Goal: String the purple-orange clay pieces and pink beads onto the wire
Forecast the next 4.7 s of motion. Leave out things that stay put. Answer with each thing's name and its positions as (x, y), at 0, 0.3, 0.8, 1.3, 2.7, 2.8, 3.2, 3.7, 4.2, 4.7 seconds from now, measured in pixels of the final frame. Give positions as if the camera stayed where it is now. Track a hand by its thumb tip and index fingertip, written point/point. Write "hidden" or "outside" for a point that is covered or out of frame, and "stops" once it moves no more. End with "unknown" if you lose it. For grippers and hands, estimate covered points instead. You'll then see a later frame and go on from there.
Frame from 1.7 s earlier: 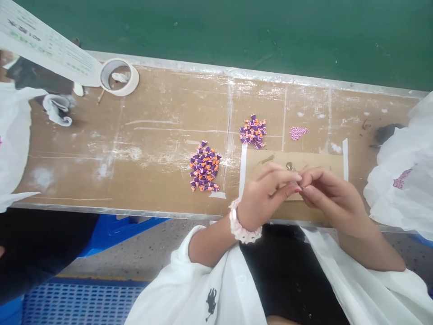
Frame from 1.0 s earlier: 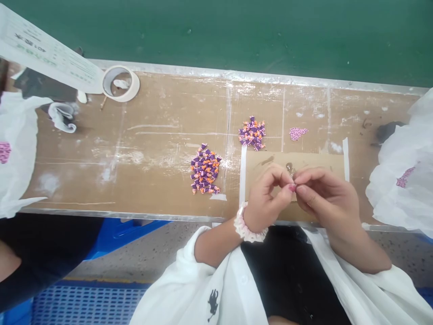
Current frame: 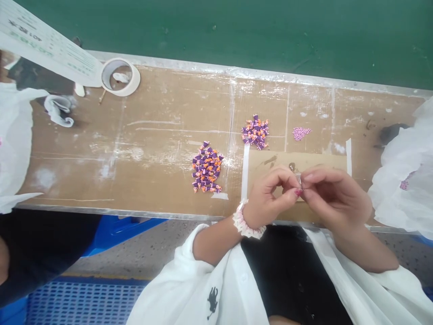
purple-orange clay piece: hidden hidden hidden hidden (285, 186) (288, 191) (291, 194) (288, 201) (289, 201) (291, 202)
thin metal wire: (301, 186) (308, 179) (303, 177) (311, 180) (304, 190) (300, 193) (296, 199) (298, 205) stops
left hand: (303, 192)/(297, 193) (293, 179)/(291, 182) (270, 170)/(270, 173) (220, 165)/(221, 164) (286, 185)/(278, 186) (290, 192)/(281, 189) (295, 199)/(289, 193) (290, 198)/(284, 194) (292, 199)/(283, 196) (292, 205)/(283, 203)
right hand: (305, 192)/(307, 184) (312, 182)/(316, 173) (312, 185)/(301, 178) (322, 183)/(320, 188) (308, 195)/(321, 203) (306, 196)/(319, 202) (301, 202)/(314, 208) (304, 207)/(313, 218) (300, 207)/(308, 218) (301, 208)/(308, 220)

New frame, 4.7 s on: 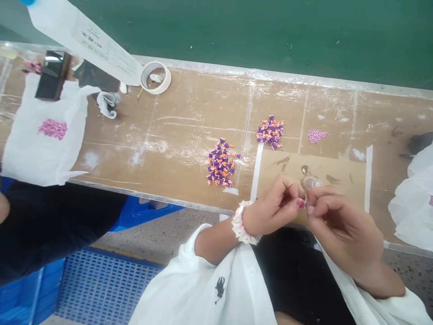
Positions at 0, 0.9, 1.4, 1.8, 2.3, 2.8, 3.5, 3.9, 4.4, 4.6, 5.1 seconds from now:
purple-orange clay piece: (301, 202) (266, 140) hidden hidden hidden hidden hidden hidden hidden hidden hidden
purple-orange clay piece: hidden hidden hidden (276, 167) (314, 185) (298, 184) hidden hidden hidden hidden hidden
left hand: (303, 204)/(293, 202) (270, 151)/(272, 136) (236, 157)/(239, 159) (268, 171)/(270, 171) (312, 193)/(308, 184) (305, 185)/(297, 186) (306, 185)/(301, 188) (307, 185)/(303, 186) (306, 180)/(301, 182) (303, 180)/(299, 182) (307, 181)/(305, 185)
right hand: (311, 209)/(318, 221) (326, 185)/(330, 184) (339, 174)/(341, 175) (325, 182)/(326, 174) (318, 192)/(312, 181) (326, 155)/(324, 154) (321, 147)/(321, 148) (320, 146)/(318, 151) (323, 148)/(322, 152) (321, 149)/(321, 153) (326, 158)/(331, 157)

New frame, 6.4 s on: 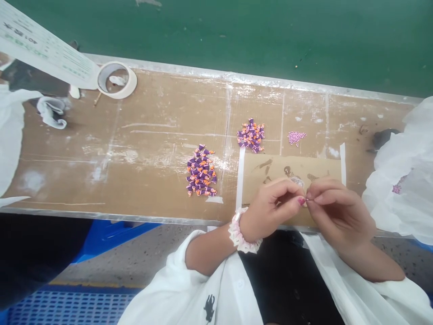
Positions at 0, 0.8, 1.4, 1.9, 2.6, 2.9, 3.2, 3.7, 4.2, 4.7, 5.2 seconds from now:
purple-orange clay piece: hidden hidden (279, 180) (287, 184) (293, 192) (293, 193) (294, 194) (263, 154) hidden hidden hidden
thin metal wire: (306, 200) (304, 196) (298, 185) (304, 189) (299, 196) (298, 196) (298, 199) (303, 153) (304, 161) (305, 170) (307, 183)
left hand: (305, 200)/(303, 206) (300, 199)/(302, 201) (288, 181)/(278, 171) (292, 181)/(282, 182) (299, 189)/(287, 188) (301, 192)/(286, 188) (302, 193)/(286, 188) (276, 156)/(272, 157) (268, 153)/(272, 148) (301, 177)/(300, 176) (307, 188)/(304, 192)
right hand: (308, 204)/(317, 207) (308, 199)/(316, 204) (302, 189)/(299, 189) (307, 192)/(314, 192) (302, 197)/(308, 209) (301, 199)/(307, 209) (301, 198)/(307, 208) (307, 158)/(307, 157) (299, 147)/(299, 151) (312, 167)/(312, 173) (309, 187)/(312, 186)

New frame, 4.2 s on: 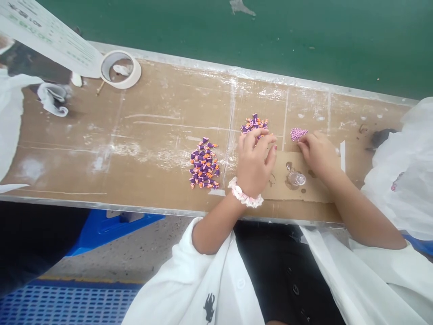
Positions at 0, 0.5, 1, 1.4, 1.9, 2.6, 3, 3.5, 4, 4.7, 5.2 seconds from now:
purple-orange clay piece: hidden hidden hidden hidden hidden hidden (218, 131) (266, 168) (288, 183) (291, 186) (292, 188)
thin metal wire: (306, 156) (308, 164) (310, 175) (309, 179) (308, 179) (314, 176) (301, 180) (308, 179) (297, 188) (298, 194) (299, 197)
left hand: (272, 147)/(276, 142) (304, 170)/(303, 169) (309, 181)/(306, 185) (304, 179)/(303, 187) (297, 178)/(295, 177) (207, 147)/(215, 153) (219, 133)/(218, 139) (274, 164)/(265, 176) (296, 180)/(283, 190) (304, 186)/(289, 191) (304, 189)/(290, 194)
right hand: (301, 144)/(300, 148) (314, 160)/(314, 166) (311, 180)/(315, 178) (311, 182)/(316, 183) (311, 182)/(317, 184) (318, 180)/(322, 181) (308, 185)/(305, 186) (312, 185)/(316, 185) (302, 192)/(311, 203) (302, 196)/(308, 208) (304, 197)/(310, 209)

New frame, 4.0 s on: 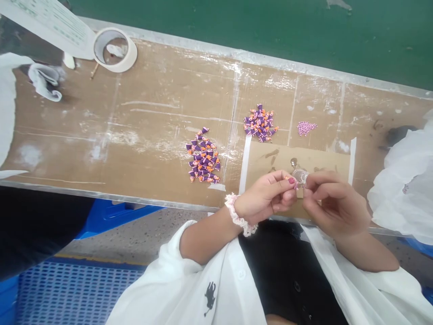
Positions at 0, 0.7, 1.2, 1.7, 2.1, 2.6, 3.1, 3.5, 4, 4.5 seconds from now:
purple-orange clay piece: (293, 182) (297, 186) (298, 188) (282, 156) (273, 135) stops
thin metal wire: (302, 188) (303, 194) (304, 197) (312, 161) hidden hidden hidden hidden (315, 177) (315, 183)
left hand: (302, 180)/(287, 189) (311, 187)/(293, 190) (311, 190)/(294, 193) (293, 155)/(286, 161) (277, 142)/(275, 128) (285, 159)/(281, 153) (286, 160)/(280, 155) (291, 164)/(287, 162) (319, 178)/(313, 179) (316, 184)/(308, 190)
right hand: (307, 192)/(318, 205) (307, 196)/(314, 210) (309, 197)/(316, 212) (314, 167)/(318, 168) (309, 139)/(305, 140) (307, 137)/(303, 140) (305, 138)/(301, 141) (308, 138)/(307, 141) (314, 178)/(316, 179) (313, 187)/(317, 186)

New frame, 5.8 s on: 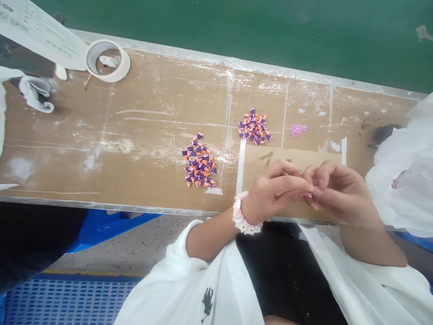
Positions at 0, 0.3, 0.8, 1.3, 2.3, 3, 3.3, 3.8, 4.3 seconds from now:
thin metal wire: (314, 190) (310, 189) (307, 188) (305, 188) (310, 194) (314, 195) (311, 194) (307, 186) (296, 177)
left hand: (310, 196)/(310, 194) (306, 195)/(311, 193) (300, 193)/(303, 195) (303, 192)/(302, 194) (310, 197)/(306, 197) (313, 197)/(306, 201) (307, 196)/(301, 199) (300, 190)/(298, 190) (256, 167)/(259, 171)
right hand: (313, 191)/(324, 191) (310, 192)/(321, 189) (309, 192)/(315, 194) (310, 193)/(318, 194) (310, 197)/(317, 200) (313, 199)/(327, 207) (308, 198)/(319, 204) (311, 188)/(318, 191) (303, 182)/(299, 184)

